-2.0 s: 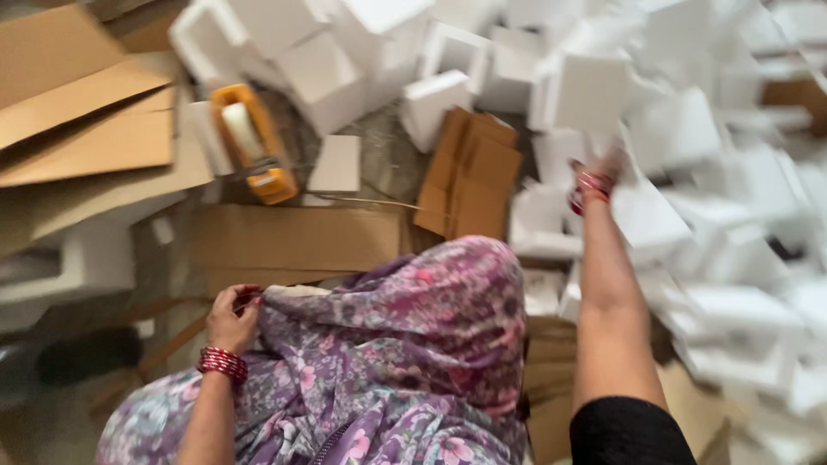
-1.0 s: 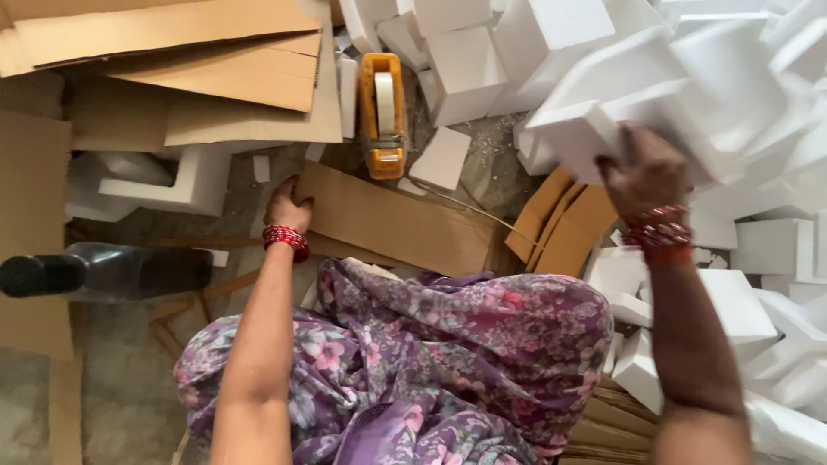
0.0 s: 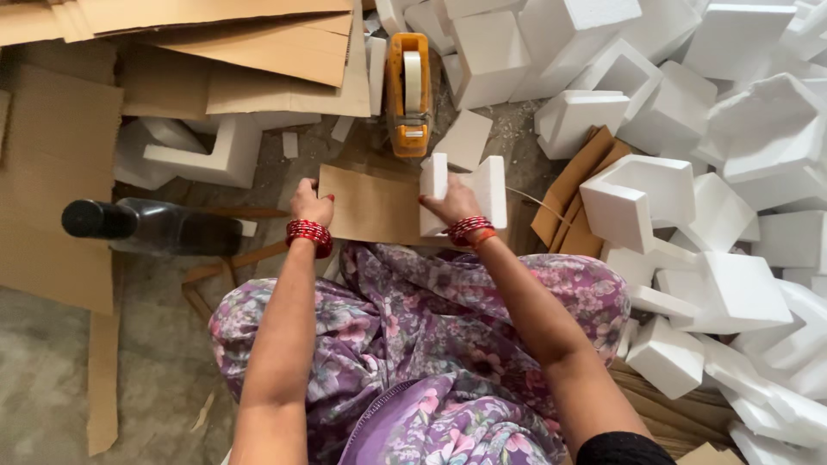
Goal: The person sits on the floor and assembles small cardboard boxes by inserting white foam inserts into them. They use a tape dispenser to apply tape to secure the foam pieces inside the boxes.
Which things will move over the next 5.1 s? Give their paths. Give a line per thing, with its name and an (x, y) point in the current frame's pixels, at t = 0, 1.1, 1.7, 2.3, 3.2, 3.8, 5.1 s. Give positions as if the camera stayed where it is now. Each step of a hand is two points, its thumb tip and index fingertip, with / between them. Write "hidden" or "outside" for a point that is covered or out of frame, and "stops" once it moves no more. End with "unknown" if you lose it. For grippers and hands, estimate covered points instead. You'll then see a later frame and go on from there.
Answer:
U-shaped white foam insert: (465, 194) (421, 208) (422, 205) (421, 194) (428, 208) (434, 214) hidden
long brown cardboard strip: (394, 207) (471, 228) (477, 215) (386, 169) (428, 165) (452, 253) hidden
creased orange-brown cardboard liner: (584, 200) (584, 200) (584, 200) (584, 200) (584, 200) (584, 200) (433, 201)
left hand: (331, 197)/(318, 185) (398, 201)/(386, 178) (400, 200)/(384, 174) (403, 198)/(383, 180) (406, 246)/(407, 222) (422, 264)/(431, 186) (409, 244)/(416, 213)
right hand: (420, 200)/(446, 183) (452, 177)/(444, 177) (498, 218)/(513, 215) (433, 216)/(459, 168) (462, 196)/(435, 162) (506, 168)/(528, 141) (469, 199)/(460, 195)

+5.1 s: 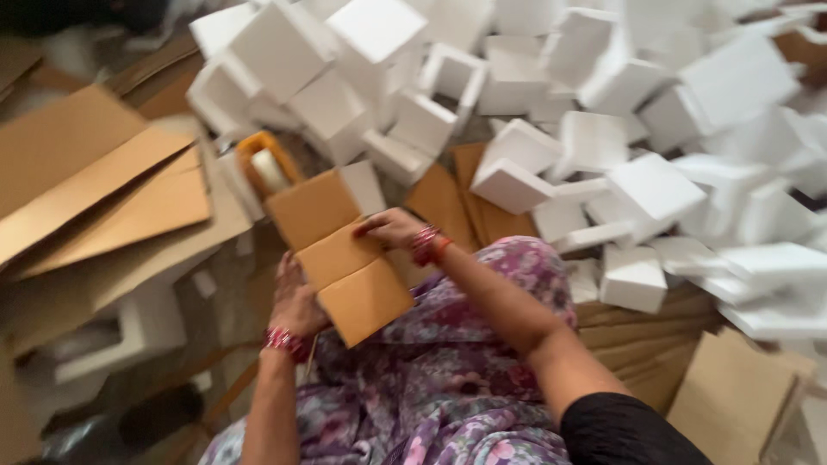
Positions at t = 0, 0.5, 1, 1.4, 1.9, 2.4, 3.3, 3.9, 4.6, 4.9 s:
U-shaped white foam insert: hidden hidden (323, 302) (319, 303) (346, 268) (348, 270) (347, 277) (340, 268) stops
creased orange-brown cardboard liner: (339, 256) (343, 249) (340, 253) (346, 267) (349, 269) (349, 269) (350, 278) (342, 267) stops
left hand: (336, 306)/(328, 275) (341, 303)/(334, 265) (309, 265)/(297, 249) (308, 267)/(296, 250) (306, 269)/(301, 264) (311, 254)/(304, 252) (306, 278)/(307, 247) (309, 266)/(308, 239) (290, 267)/(297, 240) (309, 261)/(309, 230)
right hand: (370, 235)/(360, 236) (364, 252)/(365, 210) (362, 257)/(356, 243) (353, 250)/(348, 246) (358, 259)/(356, 255) (354, 253)/(355, 255) (356, 268)/(366, 264) (347, 248)/(340, 213) (337, 242)/(329, 221) (335, 240)/(324, 222)

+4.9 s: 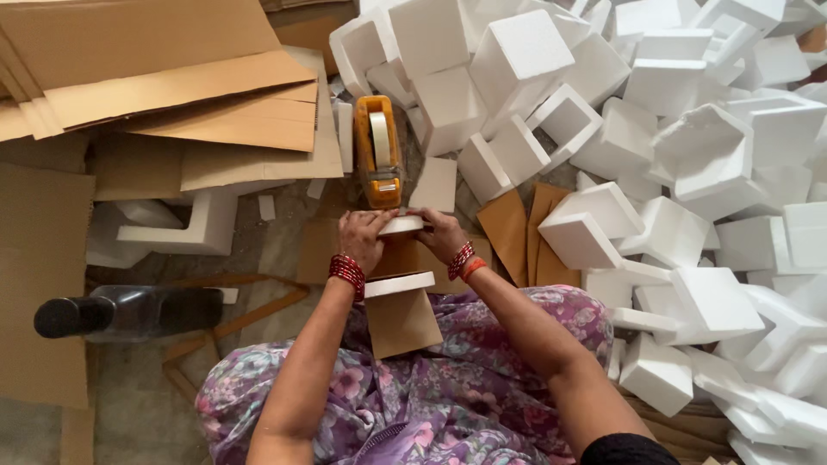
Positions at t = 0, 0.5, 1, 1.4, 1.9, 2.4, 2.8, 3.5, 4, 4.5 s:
left hand: (380, 238)/(394, 210) (380, 237)/(395, 216) (381, 237)/(396, 215) (378, 238)/(393, 217) (376, 239)/(392, 219) (372, 246)/(390, 224) (375, 245)/(390, 224) (381, 241)/(387, 222) (375, 242)/(385, 221) (360, 241)/(369, 218)
right hand: (411, 230)/(410, 209) (409, 180)/(413, 171) (409, 211)/(411, 217) (414, 256)/(415, 257) (404, 234)/(416, 224) (408, 195)/(408, 202) (389, 194)/(390, 201) (413, 222)/(416, 208) (399, 237)/(400, 210) (434, 221)/(433, 191)

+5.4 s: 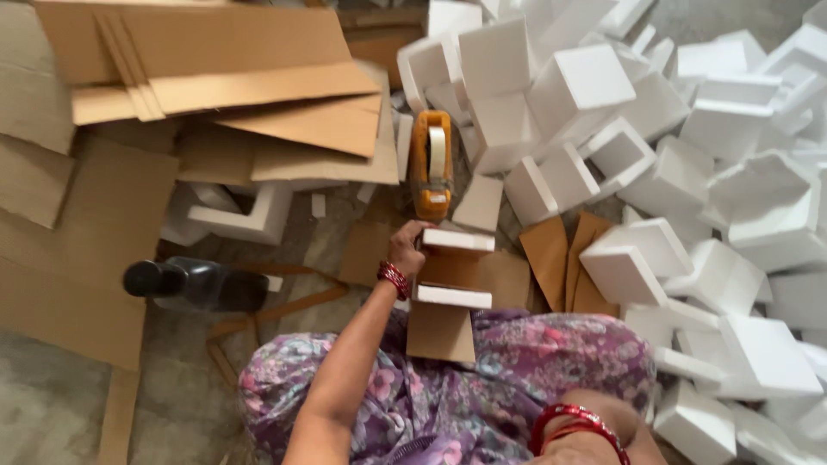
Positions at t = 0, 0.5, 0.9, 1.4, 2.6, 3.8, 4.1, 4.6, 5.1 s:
left hand: (421, 247)/(434, 227) (422, 238)/(431, 219) (426, 240)/(434, 220) (423, 241)/(436, 221) (429, 247)/(426, 233) (428, 257)/(425, 243) (421, 254)/(411, 240) (437, 263)/(429, 245) (421, 259)/(406, 244)
right hand: (568, 462)/outside (455, 176)/(458, 177) (438, 183)/(444, 192) (441, 257)/(440, 261) (442, 255)/(447, 258) (421, 225)/(436, 223) (433, 240)/(443, 233) (433, 211)/(429, 207) (449, 248)/(459, 231)

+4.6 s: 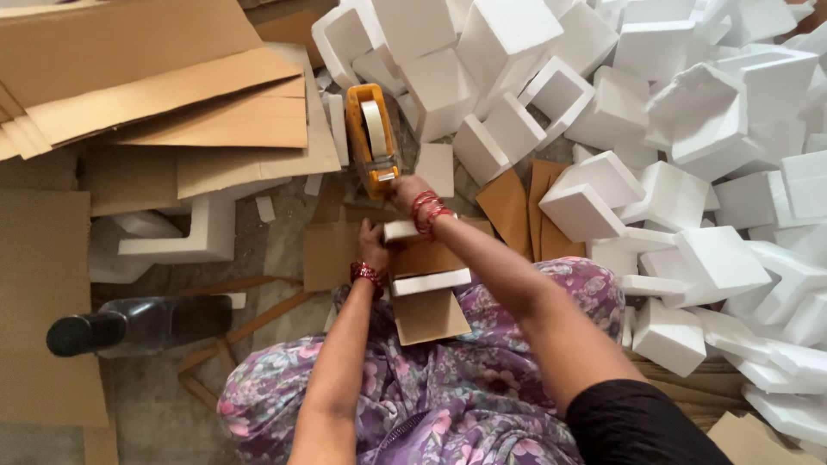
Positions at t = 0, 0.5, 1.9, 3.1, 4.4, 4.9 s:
U-shaped white foam insert: (425, 257) (421, 245) (390, 244) stops
long brown cardboard strip: (430, 316) (416, 304) (404, 282) (389, 286) hidden hidden
creased orange-brown cardboard liner: (421, 258) (416, 244) (388, 245) stops
left hand: (405, 243)/(394, 226) (389, 243)/(371, 231) (350, 233)/(369, 201) (356, 225)/(377, 204) (353, 241)/(375, 215) (356, 240)/(378, 215)
right hand: (391, 192)/(387, 188) (414, 227)/(420, 207) (392, 217)/(384, 188) (412, 240)/(411, 244) (380, 178)/(378, 186) (388, 197)/(394, 201)

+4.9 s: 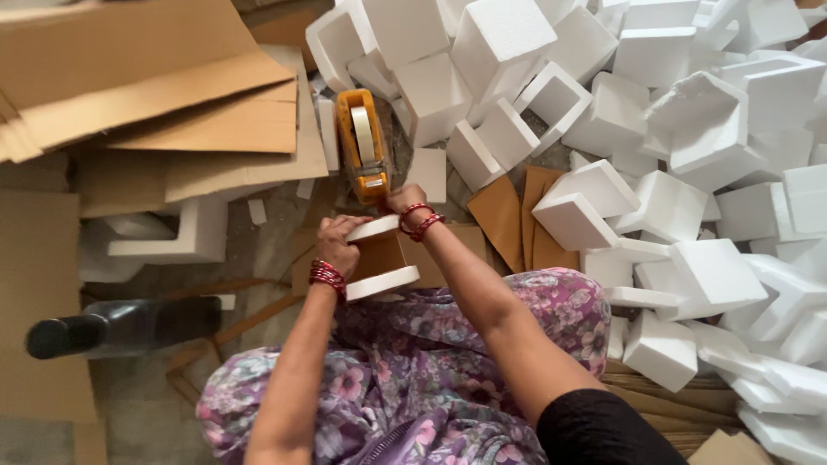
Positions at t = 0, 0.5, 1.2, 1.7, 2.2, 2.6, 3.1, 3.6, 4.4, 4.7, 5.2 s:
U-shaped white foam insert: (377, 256) (378, 255) (378, 252) (413, 247) (410, 254) (416, 255) (415, 258) (419, 258) stops
creased orange-brown cardboard liner: (379, 254) (378, 255) (377, 252) (411, 247) (397, 260) (403, 257) (405, 265) (418, 258) stops
left hand: (344, 250)/(367, 225) (344, 243)/(367, 218) (336, 239)/(346, 215) (387, 230)/(386, 206) (382, 234)/(389, 214) (379, 238)/(388, 217) (396, 244)/(393, 220) (398, 247)/(391, 228) (396, 246)/(389, 230) (398, 238)/(368, 214) (405, 247)/(393, 229)
right hand: (381, 205)/(386, 209) (402, 213)/(395, 194) (409, 224)/(407, 201) (378, 160)/(388, 168) (399, 242)/(399, 245) (406, 255)/(407, 259) (402, 252)/(399, 249) (399, 204)/(404, 203) (388, 209)/(395, 206) (401, 221)/(406, 220) (400, 209)/(406, 208)

